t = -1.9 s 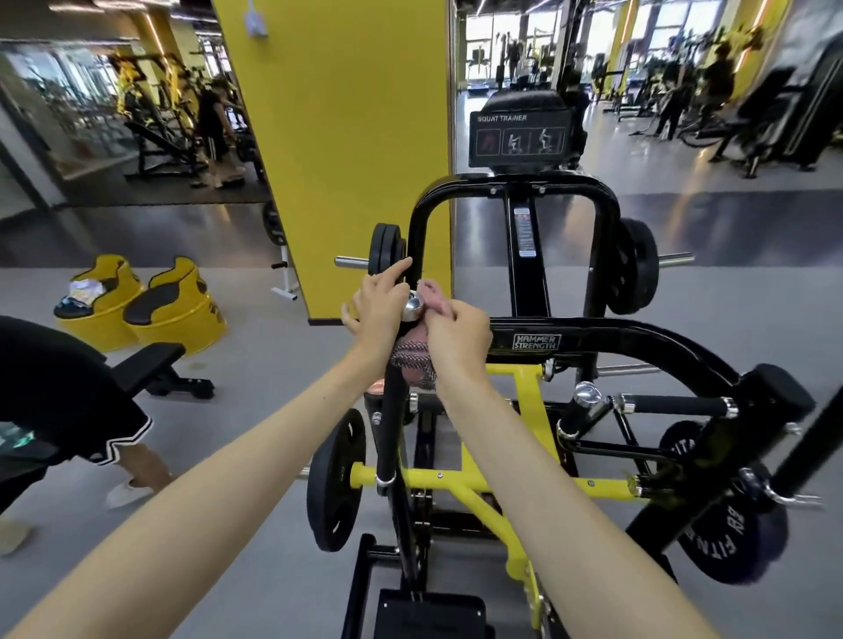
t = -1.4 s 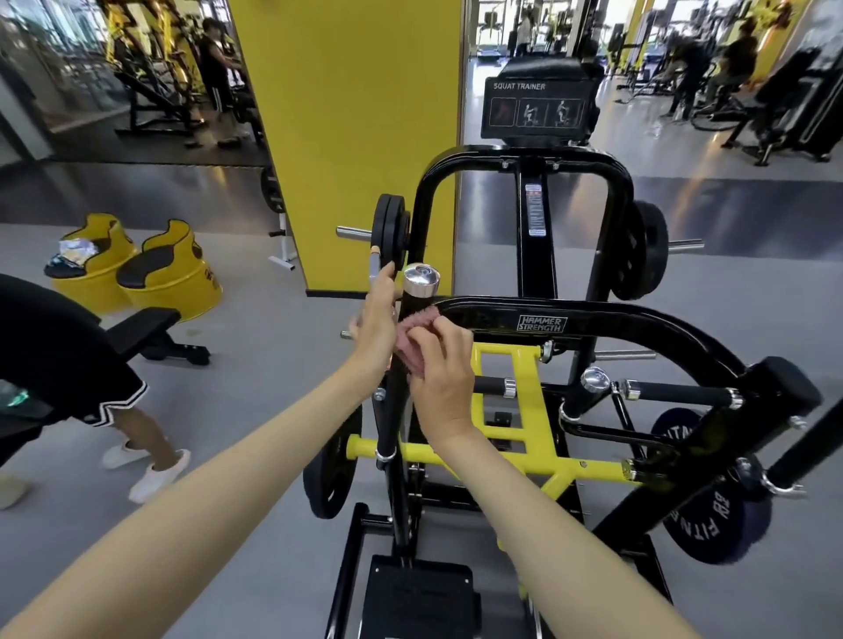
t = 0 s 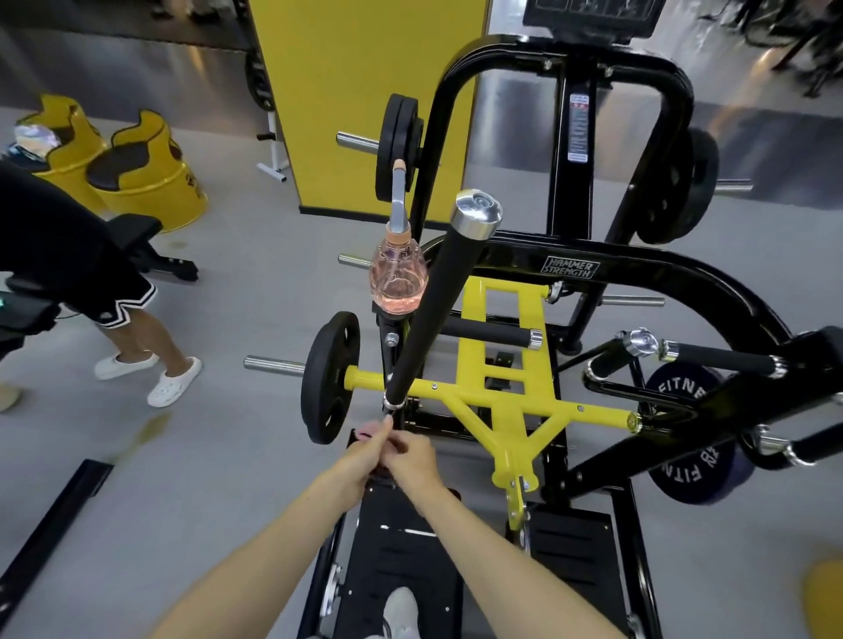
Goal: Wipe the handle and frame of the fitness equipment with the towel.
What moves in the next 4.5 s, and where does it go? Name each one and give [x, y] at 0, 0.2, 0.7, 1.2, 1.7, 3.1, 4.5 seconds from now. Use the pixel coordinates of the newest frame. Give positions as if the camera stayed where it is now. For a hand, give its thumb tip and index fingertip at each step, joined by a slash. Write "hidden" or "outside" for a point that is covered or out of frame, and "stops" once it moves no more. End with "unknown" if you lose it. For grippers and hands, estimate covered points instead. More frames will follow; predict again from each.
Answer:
pink towel: [374, 439] [373, 445] [368, 430] [382, 398] [388, 388] [391, 414] [390, 443]
left hand: [391, 418]/[401, 450] [371, 420]/[377, 428] [373, 411]/[379, 420] [364, 402]/[375, 403] [374, 414]/[396, 374] [388, 409]/[404, 400] [370, 418]/[381, 423]
right hand: [378, 453]/[364, 439] [408, 439]/[398, 431] [386, 412]/[395, 390] [383, 406]/[395, 398] [384, 401]/[396, 394] [378, 401]/[398, 395] [399, 408]/[388, 428]

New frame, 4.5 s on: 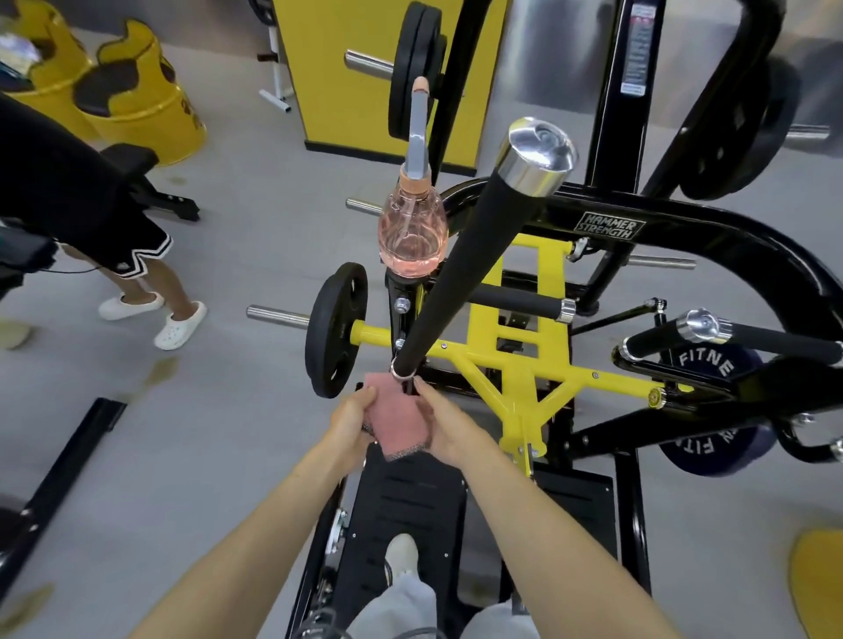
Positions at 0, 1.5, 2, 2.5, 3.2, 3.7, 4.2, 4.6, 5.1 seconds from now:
pink towel: [396, 418] hidden hidden [393, 353] [412, 392] [467, 366] [499, 348] [493, 369] [527, 409]
pink spray bottle: [412, 221] [412, 221] [412, 221] [412, 221] [412, 221] [412, 221] [413, 236] [361, 306] [454, 478]
left hand: [375, 391]/[387, 394] [362, 386]/[371, 373] [345, 391]/[354, 380] [360, 395]/[368, 380] [370, 398]/[384, 383] [383, 292]/[364, 258] [454, 178]/[428, 148] [384, 259]/[385, 233] [468, 429]/[476, 396]

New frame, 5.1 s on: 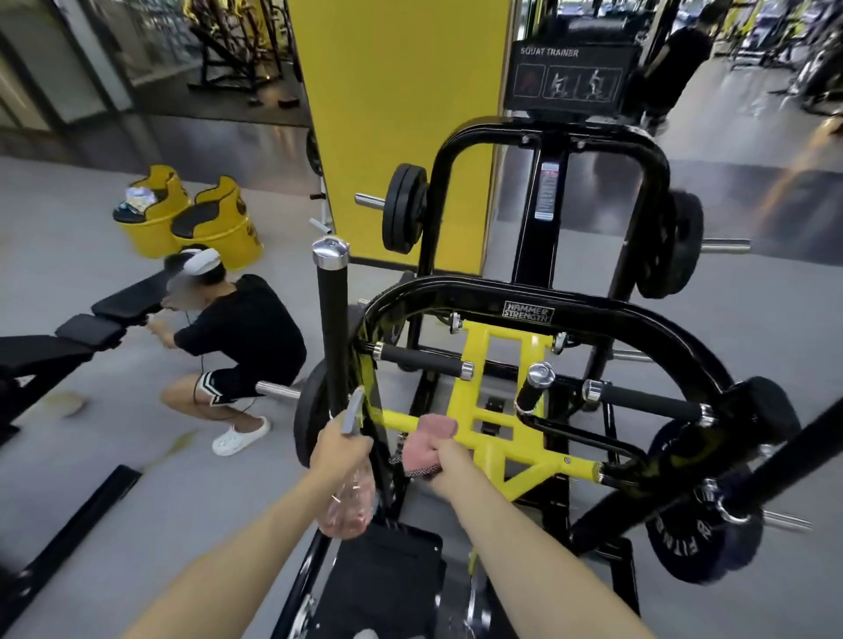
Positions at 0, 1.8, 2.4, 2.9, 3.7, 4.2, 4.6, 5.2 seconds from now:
pink towel: [425, 445] hidden [410, 409] [398, 385] [394, 379] [387, 397] [351, 430] [346, 361]
pink spray bottle: [348, 490] [386, 441] [284, 475] [238, 381] [342, 304] stops
left hand: [360, 448]/[368, 421] [397, 390]/[391, 385] [331, 443]/[341, 411] [277, 363]/[289, 361] [352, 253]/[350, 256] [327, 303]/[291, 293] [353, 403]/[350, 421] [335, 390]/[348, 365]

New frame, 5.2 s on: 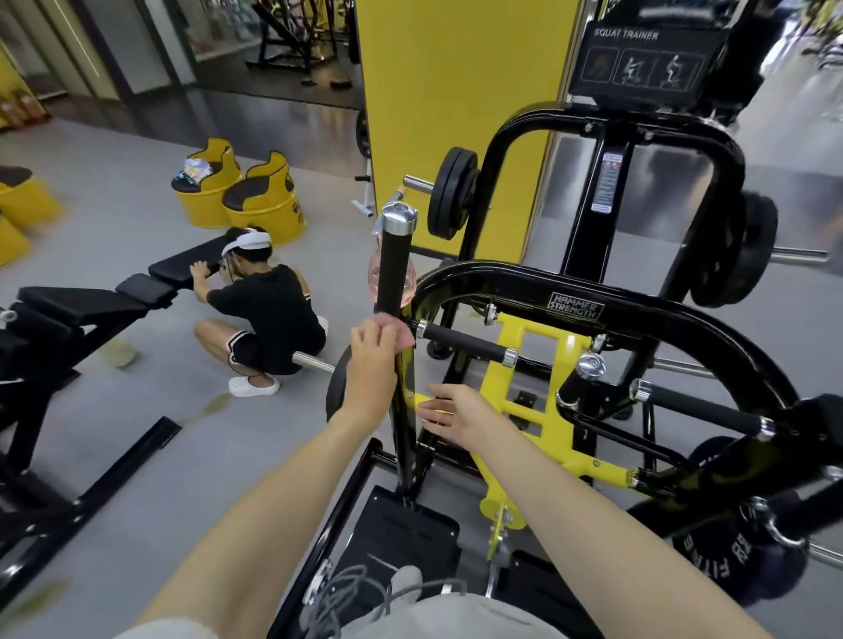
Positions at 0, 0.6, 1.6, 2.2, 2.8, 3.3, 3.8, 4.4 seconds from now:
pink towel: [394, 331] [416, 403] [528, 353] [491, 353] [495, 355] [498, 357] [519, 364] [448, 334]
left hand: [381, 358]/[395, 335] [409, 402]/[412, 397] [523, 348]/[512, 354] [516, 383]/[510, 377] unknown
right hand: [430, 391]/[427, 394] [444, 393]/[440, 396] [513, 384]/[513, 368] [529, 403]/[527, 391] [510, 392]/[507, 394] [524, 413]/[517, 406] [524, 385]/[519, 370] [510, 365]/[507, 360]

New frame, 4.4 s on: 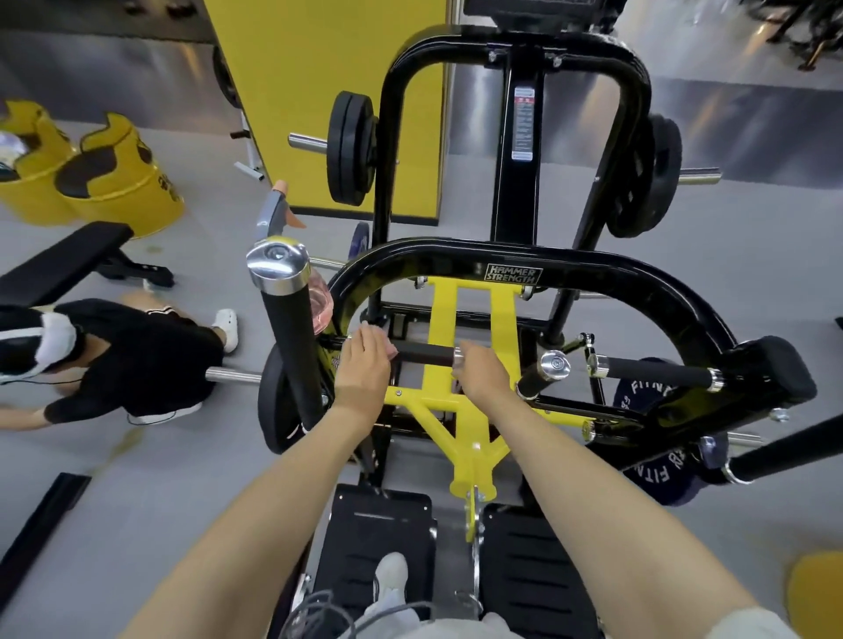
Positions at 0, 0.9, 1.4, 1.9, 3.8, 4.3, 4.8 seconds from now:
pink towel: [383, 345] [452, 330] [399, 360] [356, 349] [373, 368] [401, 361] [444, 370]
left hand: [377, 362]/[372, 339] [446, 352]/[454, 322] [391, 354]/[405, 346] [383, 355]/[390, 347] [361, 374]/[350, 374] [412, 353]/[426, 364] [448, 370]/[457, 370]

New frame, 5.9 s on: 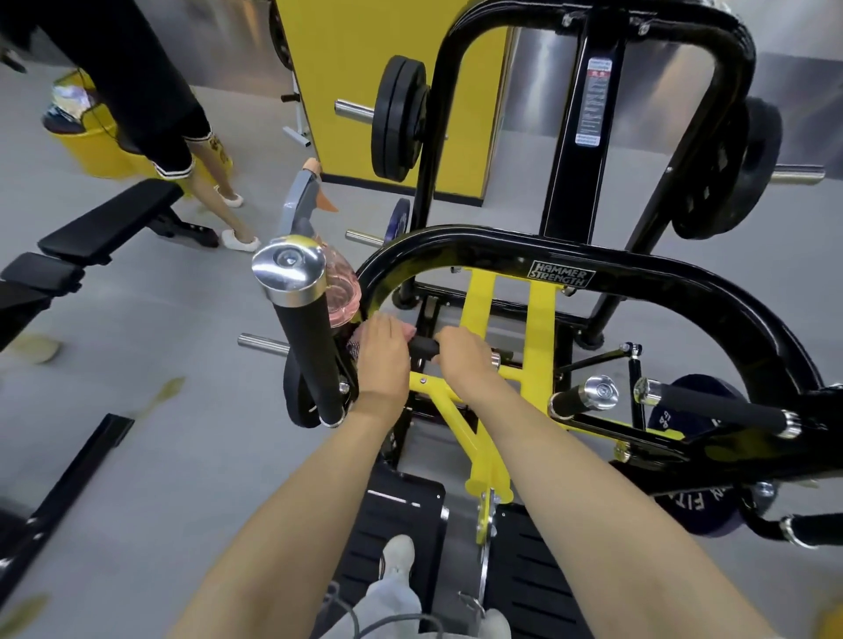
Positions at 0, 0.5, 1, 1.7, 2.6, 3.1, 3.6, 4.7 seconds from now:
pink towel: [375, 336] [363, 348] [392, 388] [390, 342] [393, 339] [372, 329] [373, 304] [373, 327]
left hand: [391, 347]/[402, 342] [397, 319]/[402, 317] [381, 353]/[376, 358] [399, 355]/[387, 344] [409, 356]/[400, 320] [416, 313]/[416, 307] [409, 320]/[405, 317] [383, 351]/[373, 308]

